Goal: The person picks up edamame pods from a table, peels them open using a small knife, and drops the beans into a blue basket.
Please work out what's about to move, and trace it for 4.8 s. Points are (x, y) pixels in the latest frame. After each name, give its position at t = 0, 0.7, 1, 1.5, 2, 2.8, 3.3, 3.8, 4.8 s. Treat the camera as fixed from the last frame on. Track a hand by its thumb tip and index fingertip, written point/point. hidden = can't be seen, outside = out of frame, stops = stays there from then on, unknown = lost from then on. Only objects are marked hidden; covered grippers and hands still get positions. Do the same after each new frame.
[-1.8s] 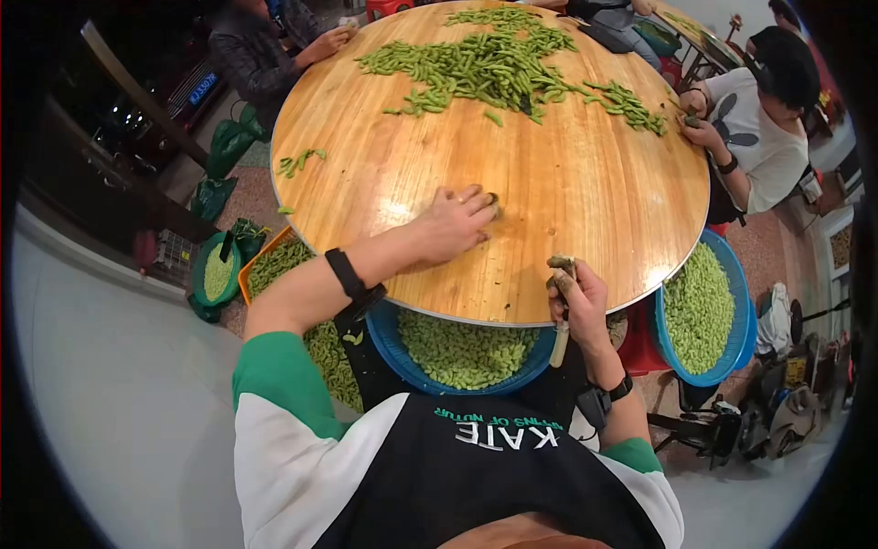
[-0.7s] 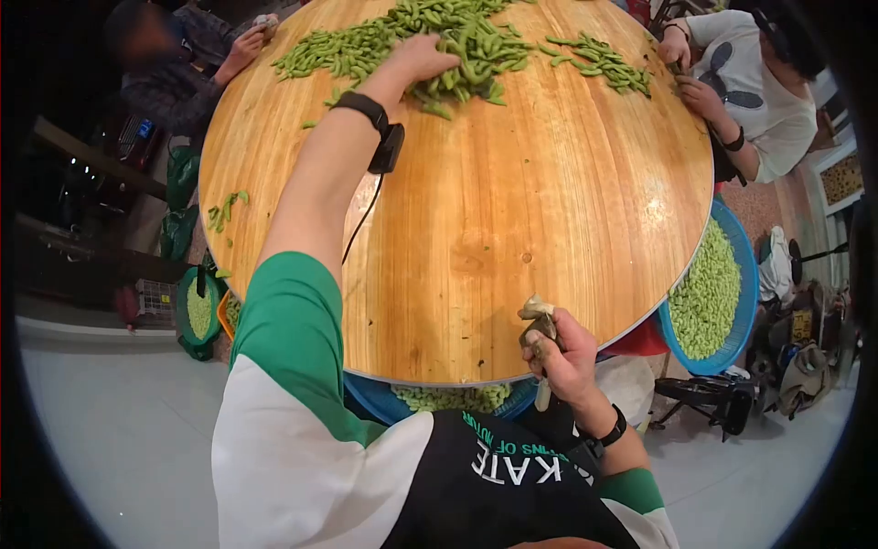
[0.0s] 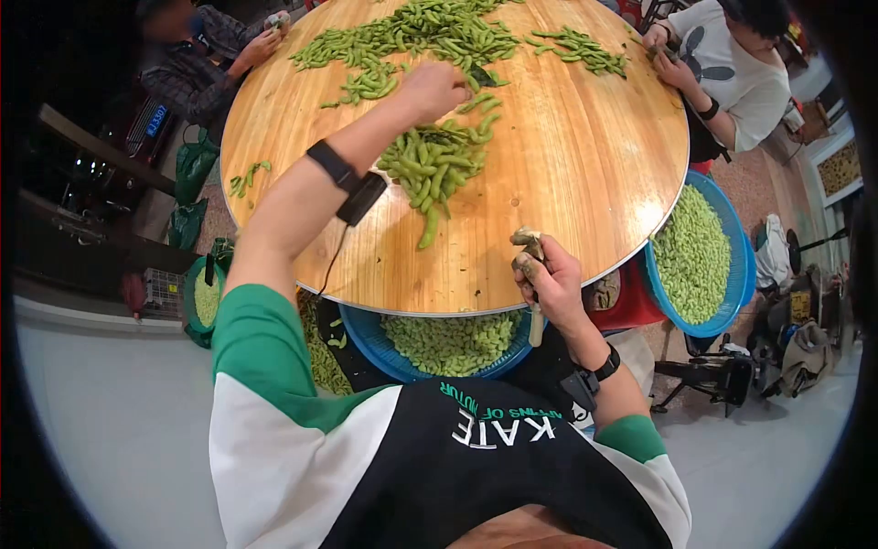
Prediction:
small knife with cream handle: (536, 299) (539, 300) (514, 335) (493, 359) (503, 367) (496, 354) (494, 330) (472, 354) (507, 352)
green edamame pod: hidden (501, 141) (490, 259) (462, 290) (462, 297) (468, 302) (470, 322) (454, 339) hidden
left hand: (469, 101)/(458, 95) (503, 151)/(506, 142) (482, 265)/(483, 272) (450, 302)/(460, 286) (454, 312)/(445, 298) (452, 325)/(446, 325) (463, 343)/(450, 342) (449, 342)/(456, 332) (426, 240)/(422, 231)
right hand: (524, 257)/(516, 241) (539, 253)/(524, 231) (512, 280)/(491, 253) (482, 305)/(456, 291) (487, 302)/(463, 286) (468, 314)/(473, 283) (476, 318)/(476, 301) (464, 347)/(463, 343) (485, 319)/(469, 298)

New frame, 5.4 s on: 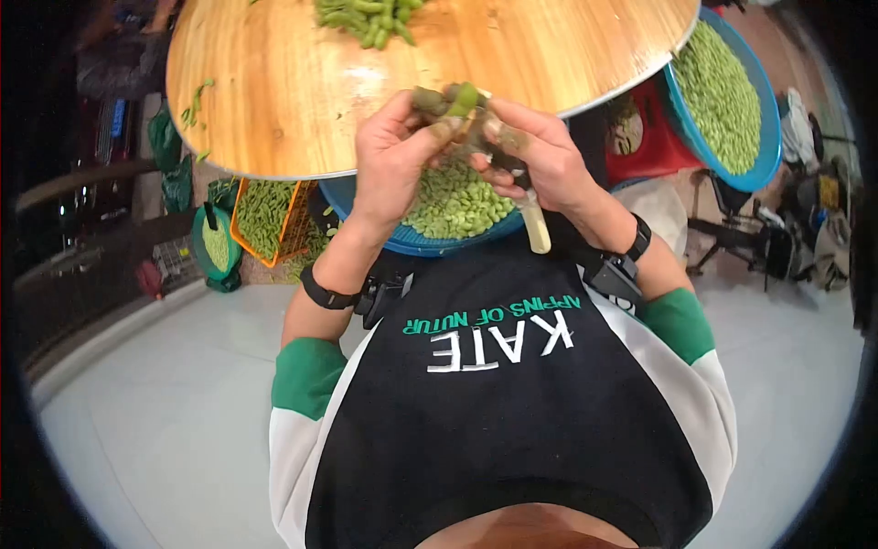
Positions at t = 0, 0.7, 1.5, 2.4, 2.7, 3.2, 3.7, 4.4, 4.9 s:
small knife with cream handle: (525, 196) (547, 199) (494, 218) (456, 155) (466, 159) (451, 197) (465, 173) (452, 161) (483, 175)
green edamame pod: (461, 106) (474, 121) (420, 128) (419, 151) (428, 168) (420, 178) (416, 191) hidden hidden
left hand: (453, 121)/(455, 102) (445, 130)/(444, 110) (417, 150)/(397, 155) (418, 175)/(413, 170) (428, 188)/(417, 179) (431, 189)/(429, 171) (421, 221)/(414, 189) (337, 8)/outside (405, 92)/(402, 90)
right hand: (493, 126)/(457, 109) (505, 136)/(472, 144) (455, 136)/(423, 135) (445, 155)/(420, 117) (453, 164)/(438, 140) (443, 200)/(439, 190) (448, 180)/(439, 160) (447, 172)/(415, 140) (450, 92)/(418, 88)

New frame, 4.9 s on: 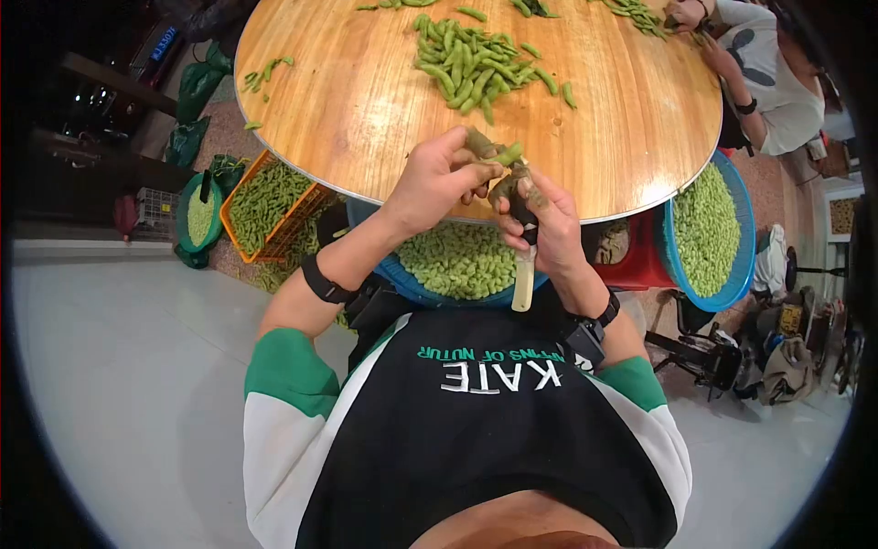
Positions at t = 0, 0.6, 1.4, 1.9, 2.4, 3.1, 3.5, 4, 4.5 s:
small knife with cream handle: (527, 251) (522, 255) (527, 272) (526, 253) (519, 237) (491, 224) (546, 268) (532, 254) (532, 262)
green edamame pod: (503, 158) (498, 169) (499, 183) (505, 184) (490, 231) (287, 161) hidden hidden hidden
green edamame pod: hidden hidden hidden hidden hidden hidden hidden (504, 150) (504, 175)
left hand: (494, 166)/(489, 163) (491, 177)/(492, 170) (481, 197)/(478, 189) (485, 194)/(488, 191) (479, 249)/(475, 234) (298, 179)/(306, 163) (454, 104)/(450, 96) (494, 166)/(494, 155) (494, 186)/(494, 183)
right hand: (527, 181)/(501, 167) (517, 191)/(491, 175) (521, 200)/(514, 204) (505, 206)/(504, 178) (503, 232)/(509, 205) (488, 226)/(483, 202) (484, 266)/(481, 249) (522, 191)/(505, 168) (526, 196)/(501, 181)

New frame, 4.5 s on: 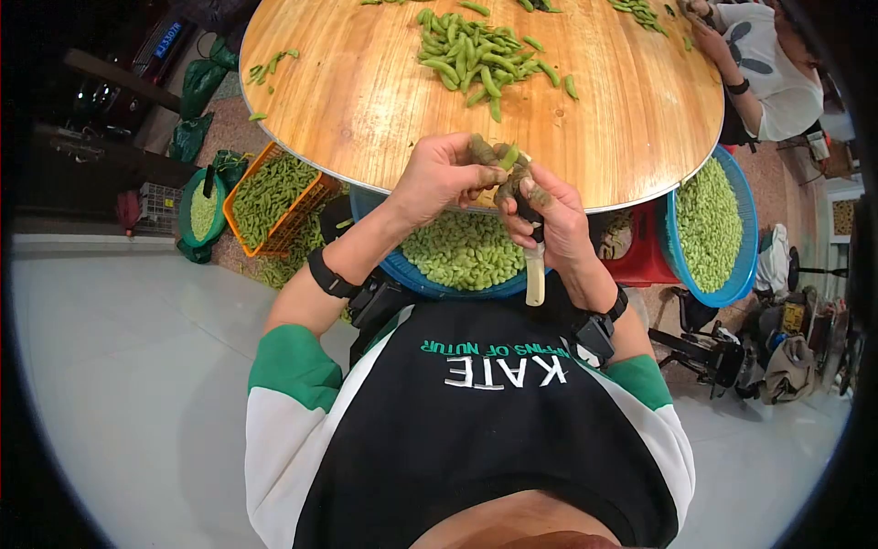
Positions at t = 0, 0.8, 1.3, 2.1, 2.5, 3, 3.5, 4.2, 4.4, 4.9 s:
small knife with cream handle: (535, 247) (540, 257) (535, 253) (527, 246) (538, 261) (577, 250) (564, 238) (527, 230) (525, 238) (526, 247)
green edamame pod: (506, 161) (508, 172) (503, 177) (484, 235) (506, 228) (400, 170) (308, 127) stops
green edamame pod: hidden hidden hidden hidden hidden hidden hidden (492, 134) (500, 144) (506, 154)
left hand: (496, 171)/(497, 169) (488, 178)/(484, 167) (489, 178)/(491, 188) (461, 244)/(466, 226) (482, 248)/(480, 234) (534, 213)/(538, 204) (371, 86)/(375, 75) (476, 142)/(481, 146) (482, 151)/(484, 156) (487, 158)/(490, 158)
right hand: (529, 181)/(503, 166) (535, 187)/(511, 171) (522, 190)/(502, 180) (501, 245)/(501, 220) (518, 233)/(511, 221) (572, 205)/(571, 198) (559, 184)/(547, 164) (521, 165)/(500, 149) (518, 173)/(496, 160) (524, 177)/(499, 163)

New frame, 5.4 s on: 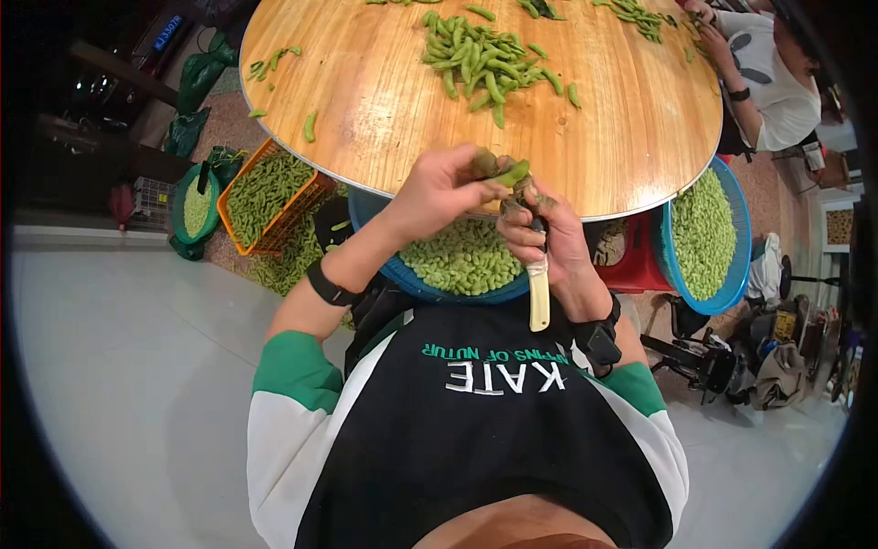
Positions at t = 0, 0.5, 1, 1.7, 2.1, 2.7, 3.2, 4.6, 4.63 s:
small knife with cream handle: (538, 264) (534, 269) (538, 239) (515, 229) (501, 258) (520, 238) (514, 245) (535, 264) (536, 264)
green edamame pod: (510, 174) (512, 173) (514, 178) (486, 221) (487, 241) (433, 210) hidden hidden hidden
left hand: (504, 185)/(506, 169) (497, 184)/(496, 181) (492, 203)/(491, 199) (481, 226)/(478, 222) (485, 245)/(489, 239) (418, 212)/(424, 203) (430, 84)/(449, 74) (486, 197)/(492, 186) (486, 195)/(490, 183)
right hand: (539, 188)/(530, 195) (537, 193)/(519, 191) (515, 199)/(525, 162) (504, 227)/(510, 209) (498, 254)/(499, 242) (499, 241)/(506, 230) (487, 251)/(491, 239) (526, 198)/(500, 199) (526, 195)/(503, 195)

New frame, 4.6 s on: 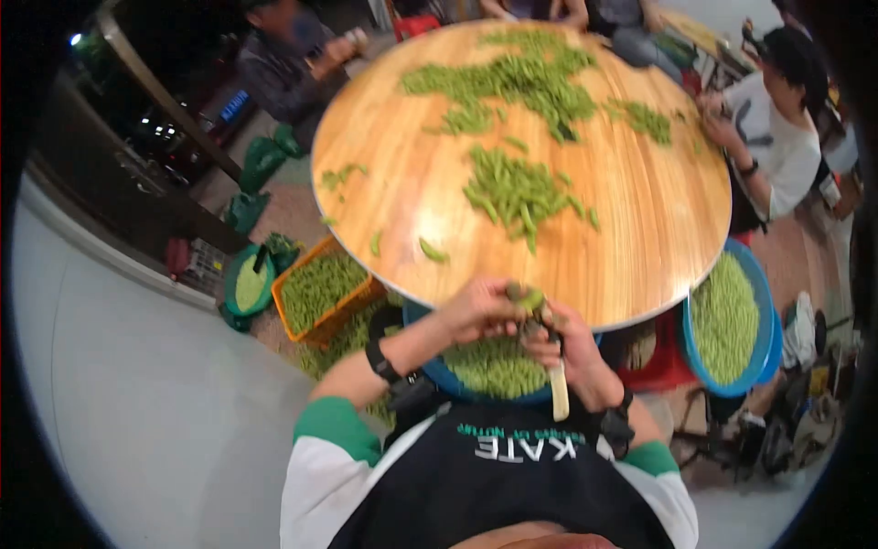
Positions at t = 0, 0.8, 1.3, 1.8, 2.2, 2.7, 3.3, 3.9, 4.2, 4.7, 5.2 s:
small knife with cream handle: (556, 365) (544, 362) (545, 336) (532, 364) (535, 357) (554, 352) (549, 362) (556, 369) (553, 371) (548, 369) (550, 335)
green edamame pod: (530, 299) (523, 310) (527, 330) (375, 308) hidden hidden hidden hidden hidden hidden hidden
green edamame pod: hidden hidden hidden hidden hidden (534, 276) (531, 294) (539, 307) (533, 302) (533, 303) (525, 326)
left hand: (517, 311)/(521, 301) (515, 316)/(511, 315) (511, 348)/(511, 342) (363, 314)/(368, 300) (474, 218)/(485, 212) (520, 284)/(524, 287) (517, 301)/(516, 307) (523, 314)/(529, 318) (508, 317)/(507, 311) (519, 309)/(522, 323) (516, 341)/(506, 340)
right hand: (548, 311)/(530, 311) (533, 323)/(524, 315) (531, 328)/(532, 313) (524, 367)/(520, 353) (520, 364)/(516, 346) (554, 302)/(537, 283) (546, 310)/(530, 303) (552, 319)/(532, 316) (550, 314)/(529, 297) (543, 319)/(527, 313) (533, 326)/(533, 307)

